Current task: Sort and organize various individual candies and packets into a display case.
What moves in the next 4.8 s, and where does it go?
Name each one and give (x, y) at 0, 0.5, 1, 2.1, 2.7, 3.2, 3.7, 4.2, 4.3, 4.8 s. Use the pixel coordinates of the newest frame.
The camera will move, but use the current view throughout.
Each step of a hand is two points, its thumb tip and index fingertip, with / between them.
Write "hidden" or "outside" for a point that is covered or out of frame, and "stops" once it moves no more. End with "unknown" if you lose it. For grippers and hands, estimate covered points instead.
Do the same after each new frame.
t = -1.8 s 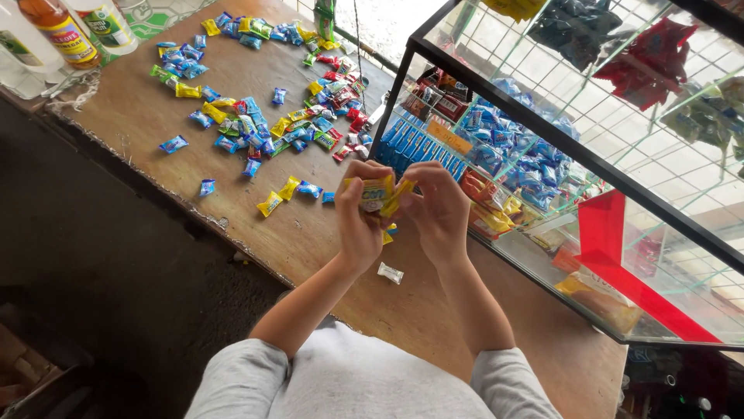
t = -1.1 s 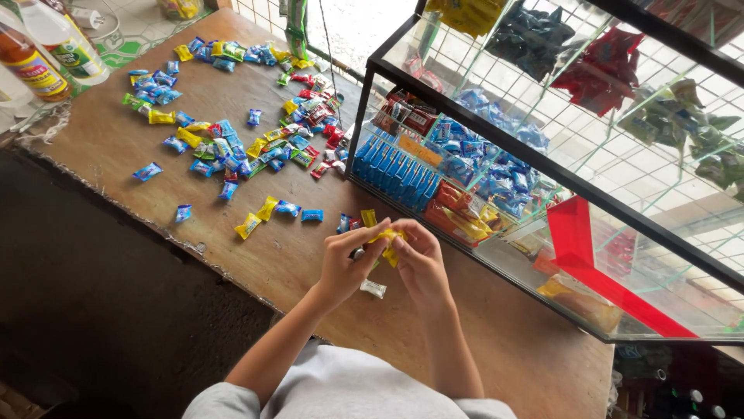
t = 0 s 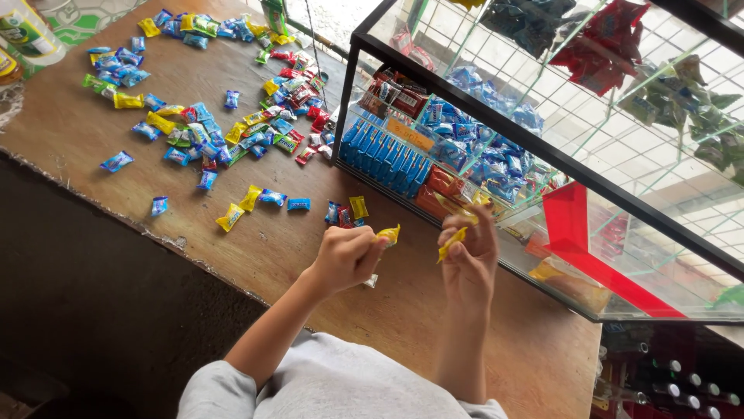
yellow wrapped candies: (452, 241) (519, 123) hidden outside hidden hidden hidden hidden hidden hidden
yellow wrapped candy: (387, 235) (381, 239) (356, 228) (310, 273) (237, 253) (217, 246) hidden hidden hidden (409, 290)
green wrapped candy: hidden hidden hidden (306, 248) (232, 214) (226, 200) (296, 223) (379, 306) (393, 313) (564, 283)
red and white wrapped candy: hidden hidden hidden hidden hidden hidden (262, 225) (345, 251) (355, 254) (427, 276)
left hand: (387, 240)/(368, 255) (377, 231)/(375, 251) (348, 219)/(359, 232) (300, 207)/(316, 238) (232, 193)/(239, 207) (234, 194)/(241, 190) (288, 233)/(282, 233) (377, 314)/(360, 300) (389, 326)/(371, 308) (436, 273)/(436, 277)
right hand: (454, 245)/(461, 223) (538, 123)/(561, 116) unknown

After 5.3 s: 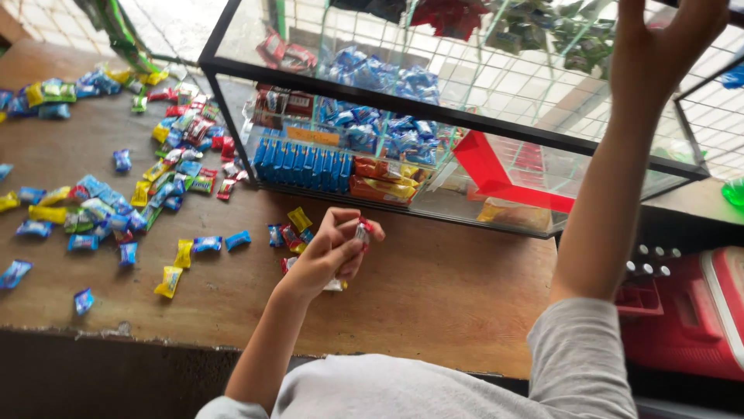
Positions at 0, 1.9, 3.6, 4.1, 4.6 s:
yellow wrapped candy: (343, 280) (346, 219) hidden hidden hidden
left hand: (361, 241)/(358, 216) (359, 230)/(342, 206) (194, 273)/(191, 259) (168, 265)/(169, 258) (190, 270)/(185, 252)
right hand: outside (602, 122)/(631, 98) unknown

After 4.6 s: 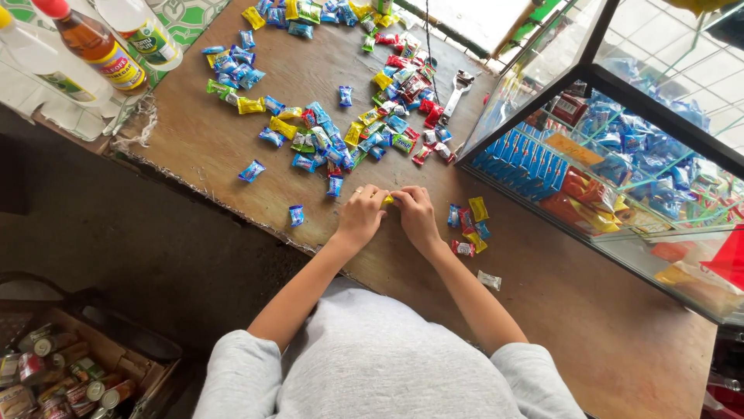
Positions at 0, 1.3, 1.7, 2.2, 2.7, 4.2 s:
yellow wrapped candy: hidden (344, 170) (388, 153) (399, 172) (435, 197) hidden
yellow wrapped candy: (387, 200) (386, 127) (401, 147) (421, 176) (441, 206) (634, 329)
bunch of blue wrapped candies: hidden (407, 134) (420, 170) (413, 195) (453, 228) (647, 360)
green and red candy packet: hidden (398, 120) (414, 141) (404, 160) (438, 185) hidden
left hand: (383, 212)/(387, 194) (351, 156)/(347, 155) (413, 155)/(399, 150) (412, 171)/(399, 177) (433, 185)/(426, 203) outside
right hand: (397, 201)/(394, 193) (389, 135)/(389, 132) (408, 160)/(406, 162) (399, 190)/(398, 182) (449, 212)/(442, 212) (651, 344)/(632, 333)

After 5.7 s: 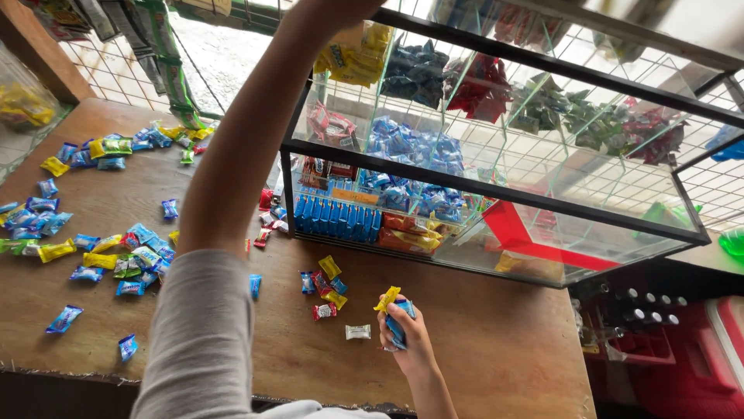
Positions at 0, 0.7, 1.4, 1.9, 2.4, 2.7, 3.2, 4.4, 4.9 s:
yellow wrapped candy: (387, 299) (332, 259) hidden hidden hidden hidden hidden hidden hidden
bunch of blue wrapped candies: (399, 322) (352, 278) (380, 286) (402, 275) (384, 277) (381, 275) (384, 276) (419, 211) (393, 243)
left hand: (393, 2)/outside (337, 271)/(331, 259) unknown
right hand: (392, 306)/(382, 300) (344, 269)/(339, 266) (371, 271)/(361, 266) (390, 262)/(385, 250) (365, 268)/(389, 236) (376, 266)/(386, 236) (393, 271)/(386, 251) (413, 208)/(416, 206) (379, 231)/(373, 231)

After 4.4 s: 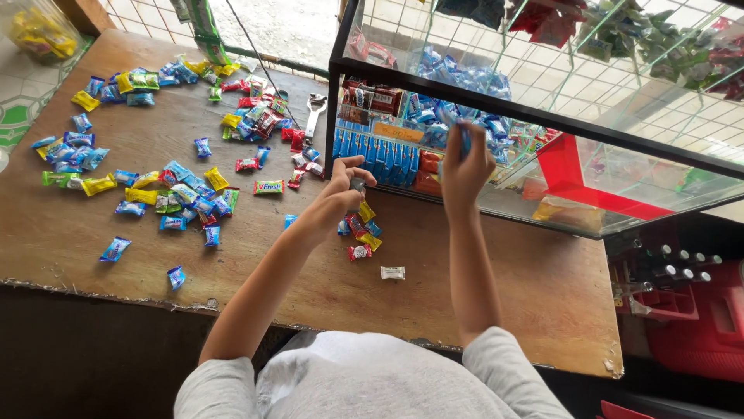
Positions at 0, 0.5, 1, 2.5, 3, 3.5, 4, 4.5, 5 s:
bunch of blue wrapped candies: (458, 137) (430, 171) (396, 199) (429, 99) (411, 136) (477, 160) (442, 202) (419, 230) (413, 236)
green wrapped candy: hidden hidden hidden hidden hidden hidden (440, 178) (418, 211) (400, 190)
left hand: (357, 202)/(364, 163) (372, 198)/(384, 153) (355, 214)/(392, 164) (395, 101)/(396, 69) (395, 134)/(392, 126) (377, 168)/(377, 162) (430, 198)/(431, 173) (422, 222)/(426, 196) (396, 196)/(399, 179)
right hand: (452, 134)/(454, 132) (416, 158)/(409, 159) (377, 199)/(374, 192) (412, 96)/(424, 44) (403, 162)/(409, 121) (465, 149)/(472, 143) (462, 160)/(463, 133) (439, 190)/(426, 163) (419, 203)/(414, 190)

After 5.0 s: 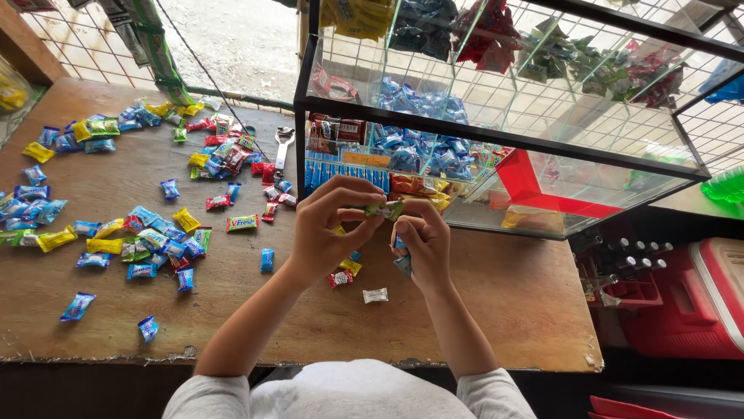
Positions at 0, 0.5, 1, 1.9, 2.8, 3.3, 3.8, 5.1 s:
bunch of blue wrapped candies: (402, 254) (380, 261) (369, 251) (458, 271) (458, 270) (637, 137) (667, 19) (475, 239)
green wrapped candy: (385, 211) (365, 225) (363, 230) (441, 240) (452, 236) (682, 132) outside hidden
left hand: (382, 217)/(383, 200) (370, 236)/(358, 201) (368, 237)/(361, 220) (447, 240)/(441, 224) (445, 236)/(446, 237) (462, 230)/(464, 224) (443, 231)/(447, 226) (473, 252)/(473, 253)
right hand: (405, 220)/(398, 209) (381, 226)/(381, 223) (376, 230)/(376, 231) (454, 239)/(446, 250) (454, 241)/(446, 241) (660, 128)/(680, 112) outside (491, 224)/(455, 223)

